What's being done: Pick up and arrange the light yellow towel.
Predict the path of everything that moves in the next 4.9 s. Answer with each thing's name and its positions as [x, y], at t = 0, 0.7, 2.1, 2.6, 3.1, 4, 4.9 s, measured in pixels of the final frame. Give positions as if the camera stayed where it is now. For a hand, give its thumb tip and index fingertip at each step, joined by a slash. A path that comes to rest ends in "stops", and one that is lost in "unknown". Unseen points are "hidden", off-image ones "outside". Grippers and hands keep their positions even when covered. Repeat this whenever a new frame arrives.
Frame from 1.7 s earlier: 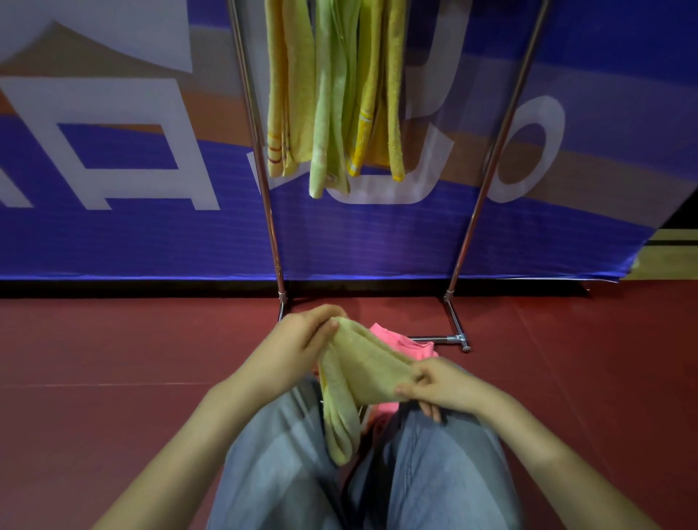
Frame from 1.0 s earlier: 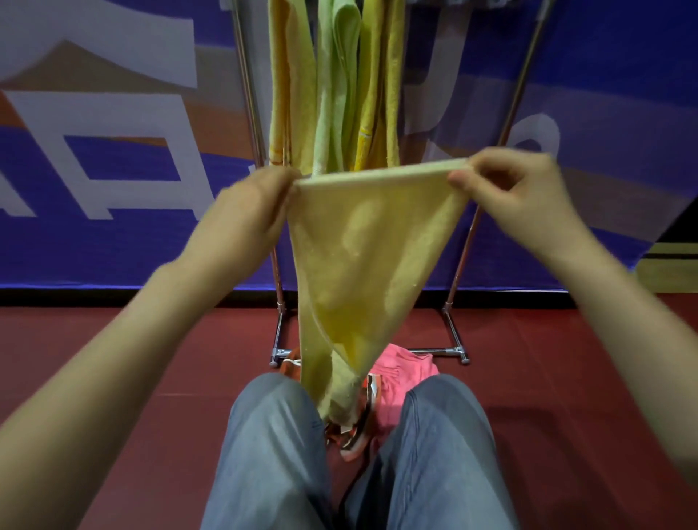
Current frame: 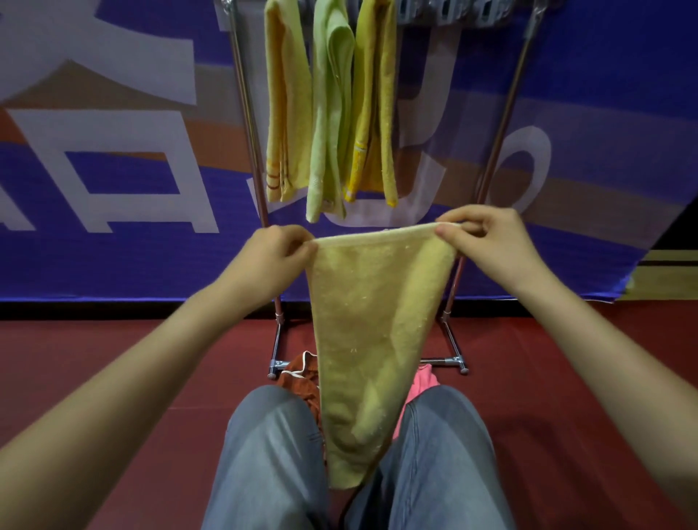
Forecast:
light yellow towel: [369, 339] [365, 374] [377, 353] [361, 350] [334, 325] [368, 368] [381, 374]
left hand: [314, 235]/[320, 244] [362, 279]/[369, 290] [362, 263]/[357, 273] [388, 252]/[371, 260] [345, 188]/[316, 202] [385, 282]/[362, 316] [356, 272]/[378, 305]
right hand: [435, 226]/[431, 220] [368, 279]/[366, 278] [380, 299]/[377, 291] [365, 321]/[363, 303] [354, 385]/[350, 384] [366, 325]/[355, 326] [400, 290]/[364, 302]

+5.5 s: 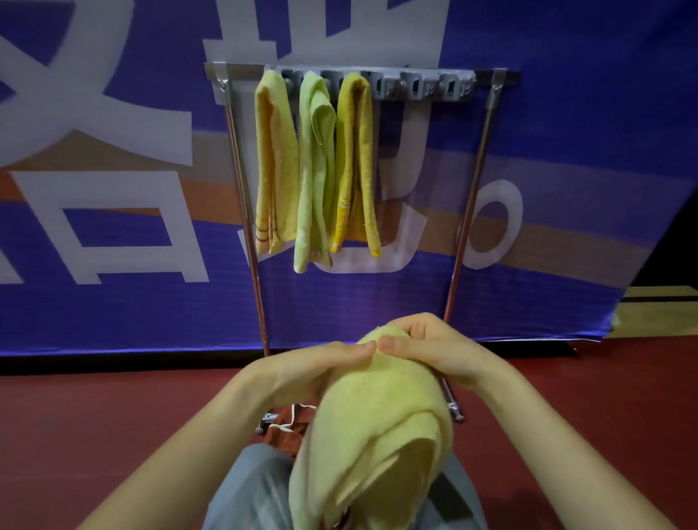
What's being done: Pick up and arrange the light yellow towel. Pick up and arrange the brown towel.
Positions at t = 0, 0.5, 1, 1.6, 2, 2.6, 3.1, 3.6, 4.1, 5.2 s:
light yellow towel: [373, 426] [384, 403] [406, 292] [418, 171] [412, 136] [397, 140] [393, 149] [387, 172] stops
right hand: [378, 343]/[354, 348] [388, 323]/[371, 343] [407, 207]/[382, 213] [427, 82]/[408, 93] [421, 67]/[412, 77] [397, 99]/[393, 105] [400, 120]/[395, 123] [399, 197]/[392, 190] [375, 379]/[370, 377] [362, 448]/[357, 451]

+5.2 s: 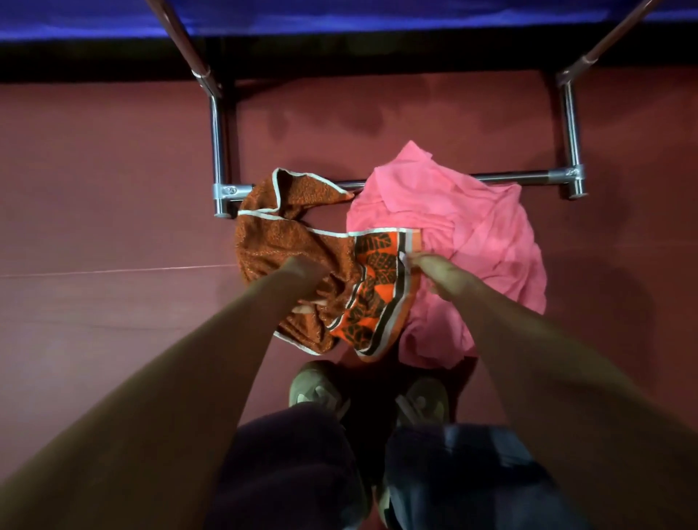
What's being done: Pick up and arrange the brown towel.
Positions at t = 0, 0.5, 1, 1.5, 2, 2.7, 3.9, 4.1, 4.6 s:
brown towel with orange border: [322, 268] [325, 252] [383, 314] hidden hidden hidden hidden hidden hidden
left hand: [331, 269]/[336, 281] [347, 278]/[356, 286] unknown
right hand: [406, 262]/[397, 263] [408, 203]/[400, 195] unknown

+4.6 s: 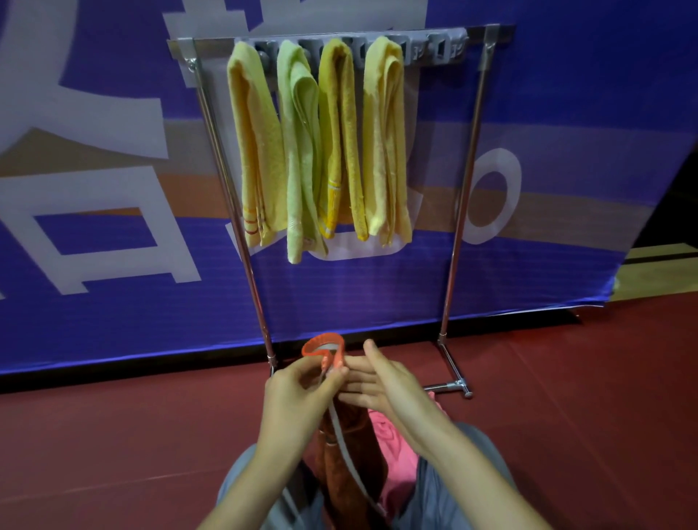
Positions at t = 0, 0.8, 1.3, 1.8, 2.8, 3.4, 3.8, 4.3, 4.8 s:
brown towel with orange border: [351, 443] [357, 442] [358, 408] [371, 349] [352, 327] [365, 391] [354, 429] [350, 419] [354, 437]
left hand: [343, 366]/[347, 364] [333, 345]/[346, 361] [298, 298]/[303, 316] [269, 220]/[281, 237] [249, 178]/[259, 194] [309, 283]/[323, 294] [338, 319]/[350, 310] [345, 324]/[344, 319] [357, 344]/[345, 314]
right hand: [360, 340]/[328, 358] [368, 387]/[362, 372] [408, 311]/[422, 314] [424, 207]/[437, 179] [396, 162]/[410, 152] [388, 274]/[398, 273] [355, 337]/[349, 320] [370, 333]/[374, 283] [354, 365]/[347, 353]

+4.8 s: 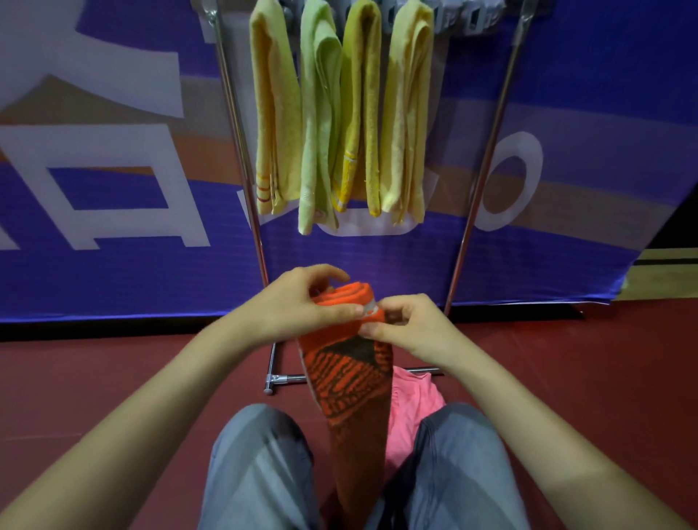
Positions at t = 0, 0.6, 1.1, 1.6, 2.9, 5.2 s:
brown towel with orange border: [354, 399] [334, 373] [377, 399] [374, 392] [488, 179] [459, 101]
left hand: [366, 310]/[354, 282] [341, 252]/[333, 252] [364, 342]/[370, 330] [389, 291]/[370, 314] [490, 83]/[513, 102] [388, 294]/[397, 313]
right hand: [359, 332]/[353, 320] [356, 408]/[348, 399] [382, 354]/[369, 352] [421, 378]/[389, 390] [526, 55]/[476, 84] [435, 307]/[420, 319]

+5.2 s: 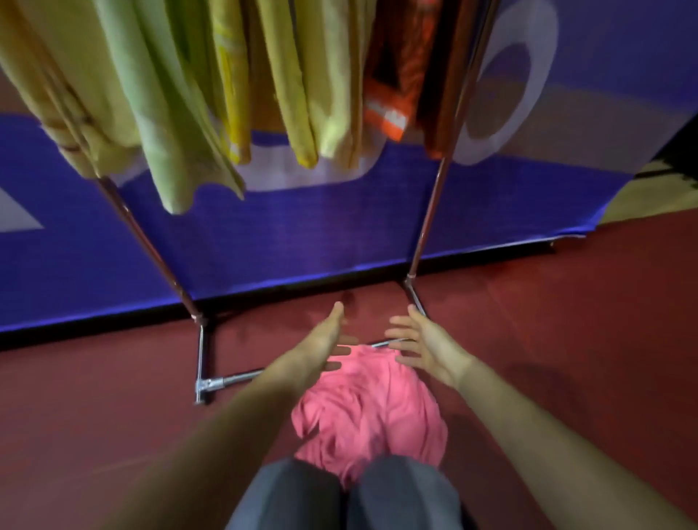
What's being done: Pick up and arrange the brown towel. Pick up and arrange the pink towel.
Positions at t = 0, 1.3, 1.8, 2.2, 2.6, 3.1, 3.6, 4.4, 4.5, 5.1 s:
pink towel: [373, 413] [373, 413] [337, 391] [343, 417] outside hidden hidden outside outside outside
left hand: [340, 297]/[355, 318] [316, 436]/[330, 460] [336, 362]/[347, 356] [341, 356]/[362, 355] [349, 417]/[368, 440] [384, 479]/outside outside outside outside outside
right hand: [409, 304]/[388, 317] [362, 460]/[360, 461] [367, 343]/[346, 347] [380, 368]/[361, 333] [429, 389]/[435, 413] unknown

